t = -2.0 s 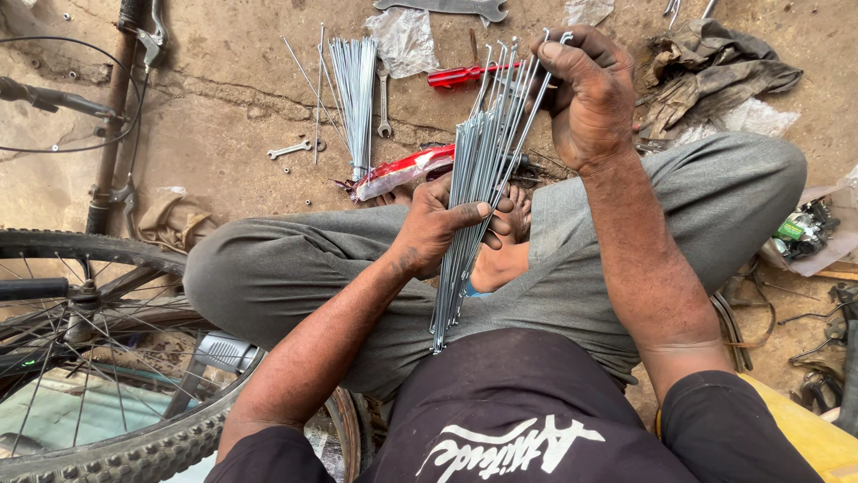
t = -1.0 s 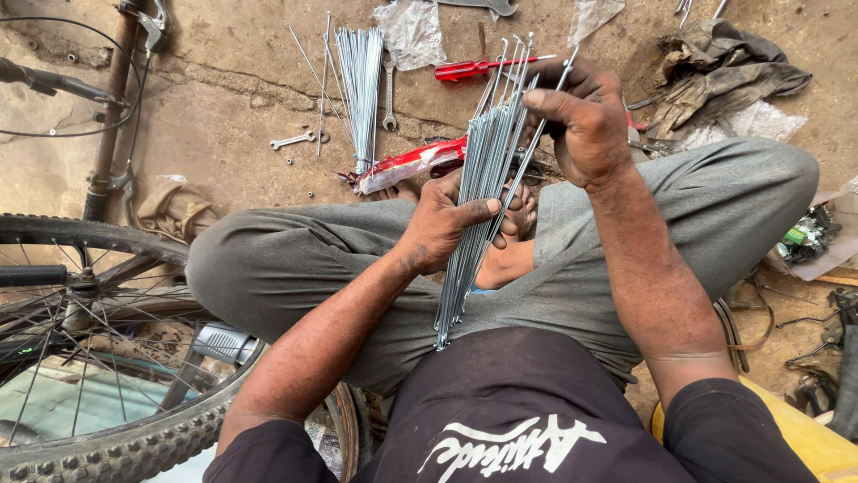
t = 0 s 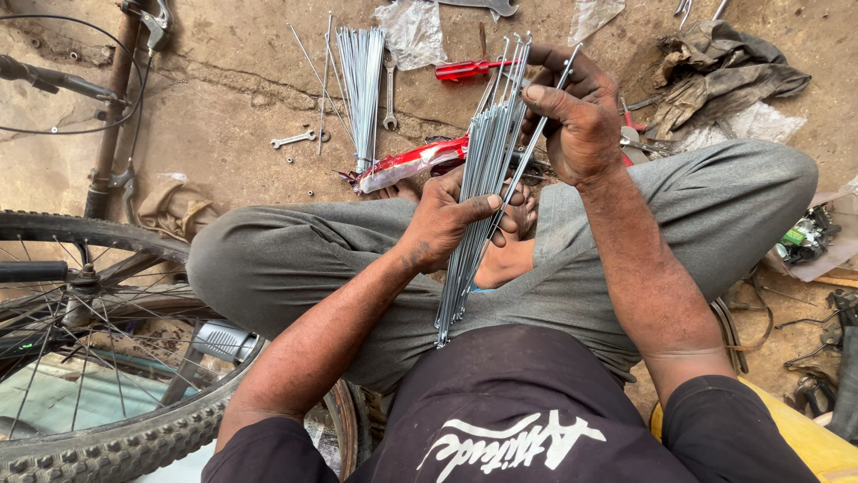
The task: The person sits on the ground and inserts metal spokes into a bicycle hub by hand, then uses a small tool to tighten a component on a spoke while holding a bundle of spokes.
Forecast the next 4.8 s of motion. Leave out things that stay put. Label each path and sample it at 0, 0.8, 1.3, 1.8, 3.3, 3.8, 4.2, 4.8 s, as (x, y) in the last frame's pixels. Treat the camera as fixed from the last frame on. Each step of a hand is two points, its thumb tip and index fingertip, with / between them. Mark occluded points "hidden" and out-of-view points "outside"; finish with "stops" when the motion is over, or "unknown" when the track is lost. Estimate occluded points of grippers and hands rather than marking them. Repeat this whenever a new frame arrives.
large bundle of metal spokes: (476, 199) (478, 195) (479, 205) (480, 218) stops
small bunch of metal spokes: hidden (573, 142) (599, 104) (629, 60) (555, 101) (553, 66) (592, 80) (553, 85)
left hand: (497, 197)/(506, 181) (499, 192)/(504, 168) (499, 203)/(504, 191) (502, 206)/(509, 192) (505, 197)/(515, 190) (511, 205)/(521, 195) stops
right hand: (535, 90)/(531, 56) (574, 135)/(554, 133) (517, 33)/(520, 47) outside (523, 122)/(523, 113) (533, 111)/(537, 103) (539, 66)/(544, 75) (516, 108)/(517, 106)

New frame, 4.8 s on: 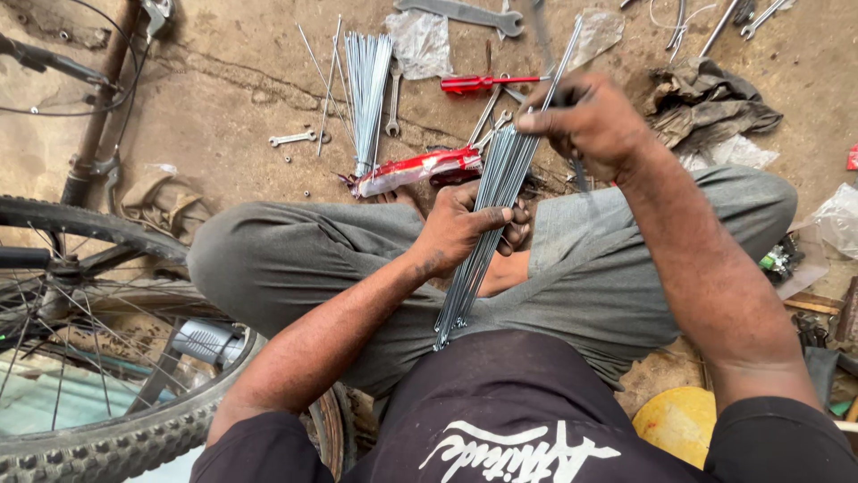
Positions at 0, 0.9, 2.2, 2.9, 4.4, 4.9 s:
small bunch of metal spokes: (560, 101) (558, 74) (571, 108) (538, 93) (559, 124) (565, 123)
right hand: (523, 120)/(525, 119) (547, 117)/(544, 92) (524, 135)/(530, 109) (529, 78)/(528, 75) (535, 137)/(537, 118) (543, 134)/(537, 115)

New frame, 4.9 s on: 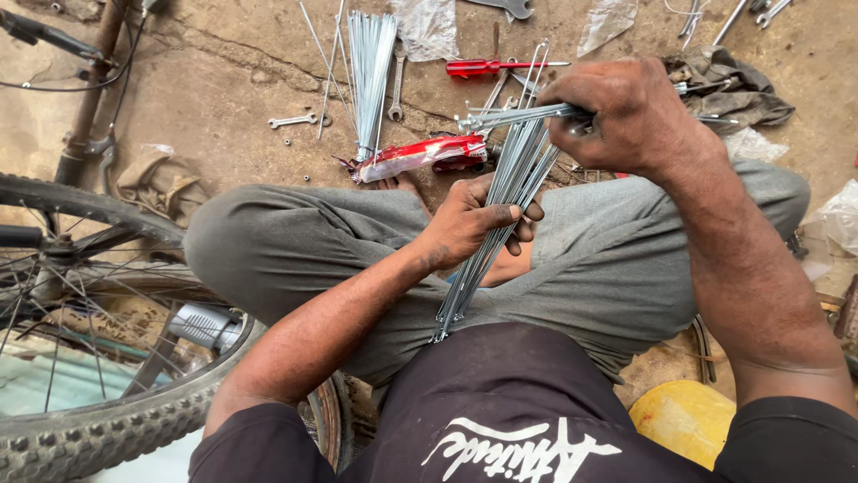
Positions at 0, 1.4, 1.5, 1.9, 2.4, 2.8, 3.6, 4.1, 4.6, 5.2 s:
large bundle of metal spokes: (496, 221) (496, 213) (496, 214) (498, 215) (506, 223) (504, 219) (486, 208) (485, 256) (481, 263) (473, 259)
small bunch of metal spokes: (576, 110) (583, 94) (590, 89) (606, 92) (591, 66) (788, 83) (560, 248) hidden hidden hidden
left hand: (519, 210)/(533, 198) (527, 216)/(538, 199) (527, 217)/(538, 198) (525, 215)/(536, 203) (529, 215)/(535, 210) (523, 202)/(523, 208) (462, 154)/(472, 178) (485, 160)/(515, 200) (517, 223)/(526, 203) (500, 193)/(495, 211)
right hand: (553, 120)/(547, 100) (544, 93)/(520, 86) (554, 80)/(532, 73) (592, 70)/(556, 107) (546, 67)/(552, 89) (667, 110)/(648, 130) (529, 247)/(515, 243) (459, 292)/(441, 287) (440, 313)/(426, 303) (471, 320)/(414, 305)

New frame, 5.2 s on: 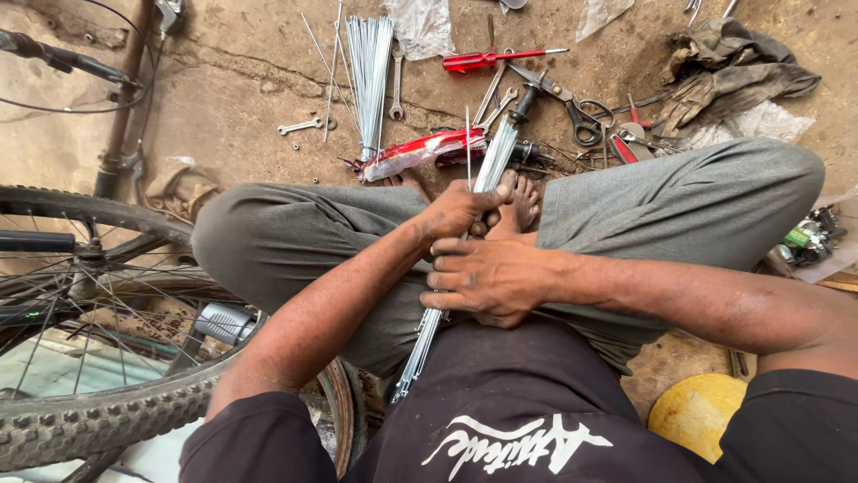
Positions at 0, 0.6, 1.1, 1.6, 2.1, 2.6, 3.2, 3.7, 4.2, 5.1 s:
large bundle of metal spokes: (463, 248) (432, 230) (459, 77) (558, 26) (584, 79) (555, 87) stops
black bicycle hub: (524, 103) (524, 103) (524, 103) (524, 103) (524, 103) (521, 75) (474, 73) (115, 131) (248, 63) (352, 36)
left hand: (506, 186)/(503, 204) (436, 112)/(465, 141) (438, 104)/(427, 99) (420, 118)/(414, 98) (466, 95)/(461, 96) (465, 104)/(457, 96) (440, 91)/(427, 93) (402, 36)/(380, 11) (427, 27)/(402, 9) outside/(343, 5)
right hand: (480, 315)/(421, 300) (399, 225)/(393, 218) (450, 82)/(452, 77) (548, 28)/(565, 21) (571, 106)/(594, 87) (517, 94)/(536, 67) (500, 42)/(506, 40) (563, 87)/(595, 68) (561, 97)/(583, 87) (584, 102)/(600, 94)

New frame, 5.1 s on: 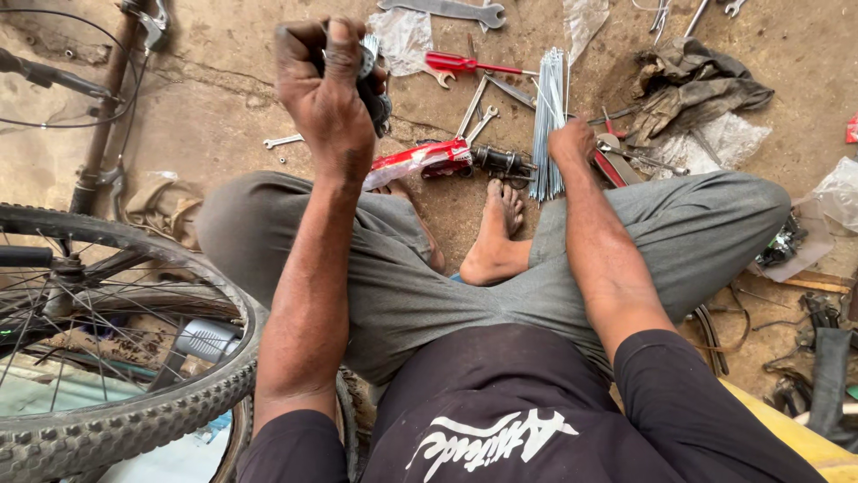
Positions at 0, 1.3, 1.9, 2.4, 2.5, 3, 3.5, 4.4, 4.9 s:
black bicycle hub: (365, 83) hidden hidden hidden hidden (75, 13) (41, 13) (35, 28) (48, 26)
left hand: (335, 33)/(338, 42) outside outside outside outside outside outside outside outside
right hand: (559, 133)/(574, 127) outside outside outside (459, 7)/outside outside outside outside outside

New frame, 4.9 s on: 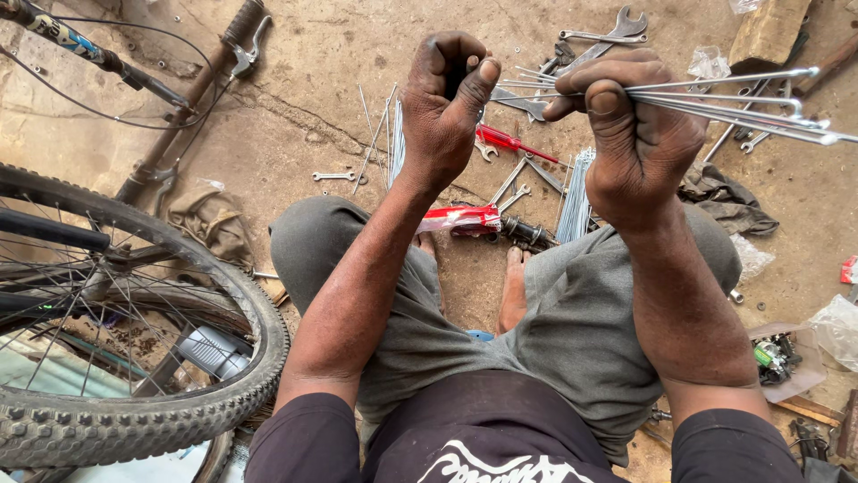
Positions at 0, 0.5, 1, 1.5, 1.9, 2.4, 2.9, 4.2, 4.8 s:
black bicycle hub: (471, 94) (467, 92) (475, 99) (474, 96) (475, 100) (477, 97) (481, 98) (486, 100) (489, 102)
small bunch of metal spokes: (650, 94) (641, 105) (519, 100) (651, 95) (643, 90) (612, 75) (621, 76) (612, 118) (649, 91)
left hand: (492, 69)/(482, 59) (495, 68)/(485, 59) (506, 84)/(495, 74) (499, 73)/(496, 60) (503, 74)/(501, 60) (497, 70)/(500, 52) (500, 71)/(507, 49) (498, 68)/(507, 49) (503, 73)/(515, 59)
right hand: (599, 94)/(578, 78) (587, 104)/(565, 93) (529, 116)/(537, 125) (594, 93)/(571, 77) (584, 97)/(566, 84) (555, 84)/(548, 101) (544, 85)/(546, 85) (548, 117)/(540, 109) (581, 99)/(562, 95)

